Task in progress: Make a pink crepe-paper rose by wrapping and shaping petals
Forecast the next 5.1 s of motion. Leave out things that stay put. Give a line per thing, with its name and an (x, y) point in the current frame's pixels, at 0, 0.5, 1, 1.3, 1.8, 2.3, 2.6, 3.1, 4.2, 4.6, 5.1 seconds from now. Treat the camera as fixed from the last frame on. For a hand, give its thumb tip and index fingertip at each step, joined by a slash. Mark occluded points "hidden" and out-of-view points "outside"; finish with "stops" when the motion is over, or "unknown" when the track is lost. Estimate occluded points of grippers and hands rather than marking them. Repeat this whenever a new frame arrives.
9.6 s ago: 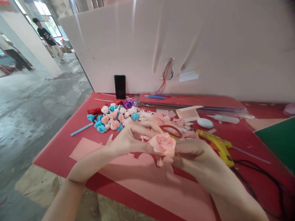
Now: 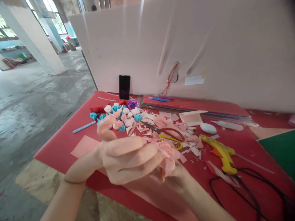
pink crepe-paper rose: (168, 153) (192, 153) (196, 168) (195, 178) (187, 178) (175, 173) (175, 179) (175, 186) (187, 136) (181, 138) (179, 137)
right hand: (162, 170)/(157, 177) (165, 160)/(151, 152) unknown

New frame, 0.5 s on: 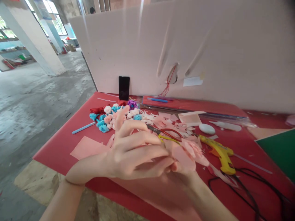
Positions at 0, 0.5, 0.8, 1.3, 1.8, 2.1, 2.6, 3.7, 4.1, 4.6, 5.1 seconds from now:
pink crepe-paper rose: (190, 153) (194, 168) (192, 177) (184, 177) (173, 173) (173, 179) (173, 185) (185, 136) (179, 138) (178, 138) (192, 149)

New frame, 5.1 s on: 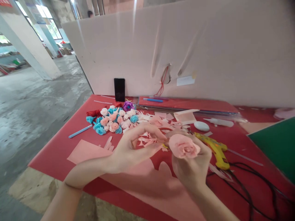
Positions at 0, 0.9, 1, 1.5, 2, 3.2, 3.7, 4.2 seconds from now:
pink crepe-paper rose: (184, 147) (167, 138) (165, 137) (167, 148) (166, 139) (166, 138) (176, 161) (185, 150)
left hand: (165, 145)/(167, 144) (162, 139)/(165, 145) (163, 140)/(163, 146) (163, 155)/(158, 161) (161, 147)/(161, 151) (166, 146)/(160, 154) (174, 173)/(158, 172) (178, 159)/(176, 154)
right hand: (168, 140)/(170, 147) (157, 142)/(159, 147) (156, 143)/(160, 150) (159, 160)/(156, 169) (160, 150)/(151, 158) (155, 152)/(151, 161) unknown

